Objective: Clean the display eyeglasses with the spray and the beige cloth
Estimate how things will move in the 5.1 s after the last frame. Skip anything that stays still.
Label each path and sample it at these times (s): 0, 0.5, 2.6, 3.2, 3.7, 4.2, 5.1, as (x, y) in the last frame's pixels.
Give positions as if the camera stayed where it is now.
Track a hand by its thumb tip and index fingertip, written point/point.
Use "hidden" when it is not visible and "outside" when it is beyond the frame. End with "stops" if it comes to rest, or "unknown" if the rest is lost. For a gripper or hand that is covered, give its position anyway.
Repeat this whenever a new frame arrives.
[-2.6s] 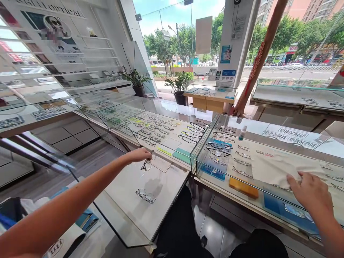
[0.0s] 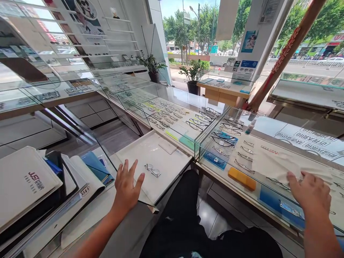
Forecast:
beige cleaning cloth: (285, 166) (285, 166) (285, 166) (285, 166) (285, 166) (273, 163) (265, 132)
white display drawer: (152, 165) (162, 155) hidden hidden hidden hidden hidden
left hand: (142, 174)/(138, 161) (163, 152)/(156, 142) unknown
right hand: (292, 170)/(304, 173) (291, 169)/(302, 172) (290, 174)/(308, 176) (285, 175)/(303, 177) (292, 172)/(307, 175) (294, 164)/(296, 172) (282, 115)/(292, 126)

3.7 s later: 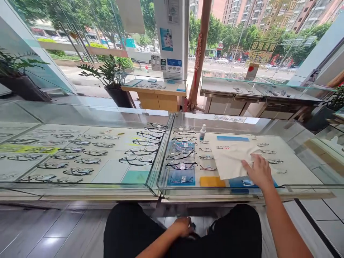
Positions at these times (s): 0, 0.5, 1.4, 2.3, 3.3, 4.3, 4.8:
beige cleaning cloth: (234, 159) (231, 160) (233, 160) (198, 159) (196, 160) (195, 156) (181, 159)
left hand: (195, 234)/(196, 230) outside (219, 140)/(220, 140) (203, 141)/(200, 147) (202, 142)/(199, 149) (191, 136)/(187, 142) (187, 135)/(184, 136)
right hand: (244, 160)/(250, 155) (243, 152)/(245, 157) (237, 133)/(245, 138) (214, 137)/(215, 141) (203, 146)/(202, 149) (250, 132)/(248, 132) (201, 138)/(200, 140)

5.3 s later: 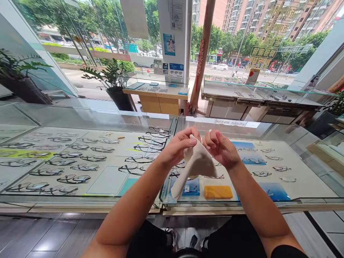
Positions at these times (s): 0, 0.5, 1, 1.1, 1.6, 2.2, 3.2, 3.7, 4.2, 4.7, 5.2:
beige cleaning cloth: (195, 163) (197, 162) (196, 165) (195, 167) (197, 170) (194, 168) (196, 169) (202, 168) (202, 170) (200, 170) (200, 173)
left hand: (198, 141)/(194, 142) (197, 139)/(193, 142) (203, 141)/(199, 142) (206, 144)/(202, 144) (206, 144)/(208, 144) (200, 144)/(200, 146) (198, 146)/(197, 147) (204, 150)/(206, 150) (207, 154)/(208, 154) (208, 154)/(208, 155) (214, 156)/(210, 155)
right hand: (218, 130)/(218, 144) (220, 128)/(222, 144) (221, 140)/(218, 139) (219, 148)/(216, 137) (208, 145)/(216, 139) (205, 145)/(214, 146) (203, 152)/(211, 154) (204, 155)/(207, 153) (205, 157)/(208, 159) (208, 158)/(209, 160) (214, 153)/(214, 155)

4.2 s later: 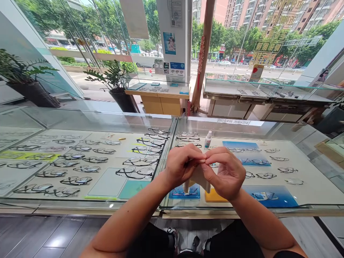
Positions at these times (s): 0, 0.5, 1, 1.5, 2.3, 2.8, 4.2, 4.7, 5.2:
black-framed eyeglasses: hidden hidden hidden hidden (186, 185) (186, 185) (196, 132) (195, 138) (198, 137)
beige cleaning cloth: (197, 178) (195, 179) (195, 182) (201, 211) outside (299, 250) (248, 174) stops
left hand: (203, 160)/(204, 160) (205, 161)/(205, 161) (210, 163)/(207, 161) (215, 170)/(206, 176) (201, 233)/(193, 246) (239, 201)/(235, 202) (196, 131)/(191, 134) (195, 138)/(193, 140) (198, 139)/(195, 142)
right hand: (202, 164)/(204, 167) (204, 165)/(205, 168) (211, 160)/(211, 162) (216, 178)/(217, 173) (275, 242)/(261, 228) (317, 231)/(303, 214) (209, 131)/(210, 139) (199, 141)/(199, 144) (202, 138)/(203, 140)

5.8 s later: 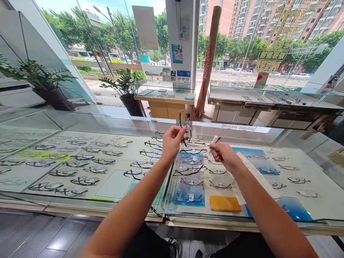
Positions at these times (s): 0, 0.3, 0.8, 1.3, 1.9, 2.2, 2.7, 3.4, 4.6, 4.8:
black-framed eyeglasses: (185, 130) (193, 133) (200, 138) (197, 138) (205, 137) (222, 132) (242, 127) (236, 131) (211, 146) (216, 142)
small white spray bottle: (214, 141) (214, 141) (214, 141) (214, 141) (214, 141) (214, 141) (216, 139) (197, 138) (193, 146) (197, 151)
left hand: (188, 127)/(183, 132) (196, 135)/(192, 138) (202, 141)/(199, 144) (200, 138)/(197, 142) (209, 138)/(204, 142) (227, 131)/(217, 134) (221, 144)/(214, 135) (193, 131)/(197, 137) (196, 135)/(195, 151) (204, 143)/(195, 155)
right hand: (209, 142)/(213, 150) (203, 151)/(198, 145) (211, 143)/(210, 131) (209, 145)/(208, 138) (202, 147)/(203, 133) (215, 139)/(213, 131) (235, 128)/(231, 126) (228, 130)/(222, 133) (209, 147)/(203, 151) (214, 140)/(208, 145)

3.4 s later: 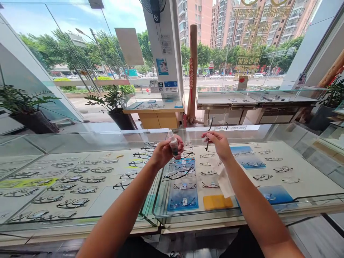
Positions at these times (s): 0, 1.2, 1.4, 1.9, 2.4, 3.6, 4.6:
black-framed eyeglasses: (210, 133) (192, 149) (195, 145) (203, 139) (217, 132) (226, 124) (226, 125)
small white spray bottle: (174, 144) (175, 151) (180, 155) (124, 146) (87, 171) (96, 169) (96, 169)
left hand: (172, 138)/(179, 142) (178, 142)/(180, 156) (186, 147)/(180, 160) (127, 141)/(130, 145) (99, 169)/(92, 172) (222, 166)/(220, 163) (222, 157)/(217, 155)
right hand: (206, 133)/(202, 136) (189, 150)/(185, 155) (193, 144)/(190, 149) (202, 137)/(198, 141) (220, 127)/(215, 129) (225, 124)/(222, 125) (227, 123)/(223, 124)

